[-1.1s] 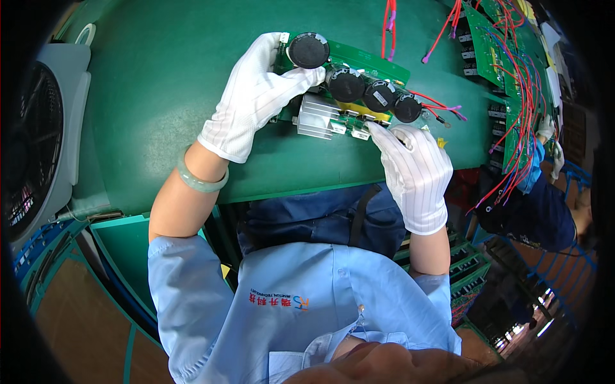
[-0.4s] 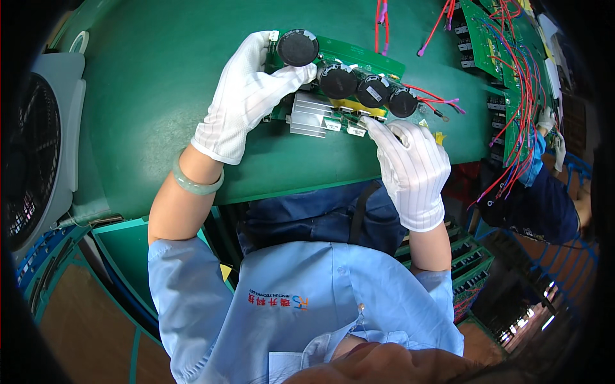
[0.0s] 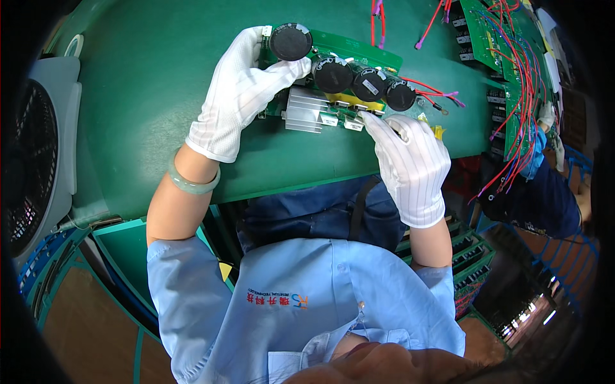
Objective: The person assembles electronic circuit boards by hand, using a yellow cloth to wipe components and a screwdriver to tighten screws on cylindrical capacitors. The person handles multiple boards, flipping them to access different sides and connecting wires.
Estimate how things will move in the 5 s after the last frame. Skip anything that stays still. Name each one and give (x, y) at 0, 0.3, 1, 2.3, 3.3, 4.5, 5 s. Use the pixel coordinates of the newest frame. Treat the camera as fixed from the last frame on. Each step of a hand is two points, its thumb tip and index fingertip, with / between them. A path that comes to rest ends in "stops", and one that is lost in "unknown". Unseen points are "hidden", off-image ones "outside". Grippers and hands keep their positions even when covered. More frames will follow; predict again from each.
thin metal tweezers: (375, 116) (373, 116) (375, 116) (378, 119) (379, 124) (376, 133) (374, 131)
right hand: (384, 143)/(374, 113) (384, 144)/(373, 114) (385, 142)/(374, 112) (385, 144)/(375, 118) (394, 145)/(385, 120) (393, 151)/(384, 123) (391, 149)/(380, 123)

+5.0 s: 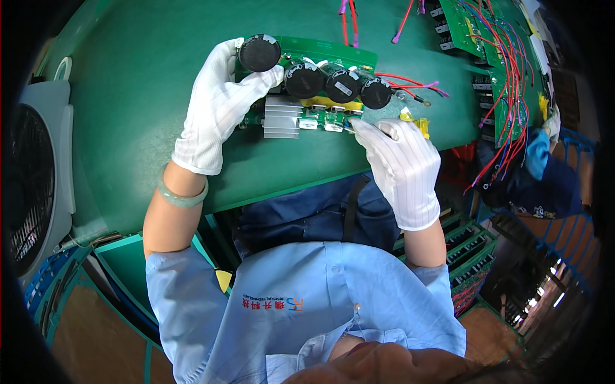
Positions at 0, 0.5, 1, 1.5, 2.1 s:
green circuit board with four black capacitors and red wires: (306, 85) (308, 91) (328, 143) (262, 149) (278, 170)
thin metal tweezers: (357, 131) (351, 165) (368, 191) (372, 195) (371, 189)
left hand: (278, 73)/(253, 48) (286, 87)/(256, 47) (290, 175)/(299, 172) (241, 190)/(237, 172) (247, 188)/(227, 167)
right hand: (376, 146)/(361, 122) (374, 182)/(362, 161) (374, 198)/(375, 191) (375, 202)/(380, 196) (368, 196)/(376, 190)

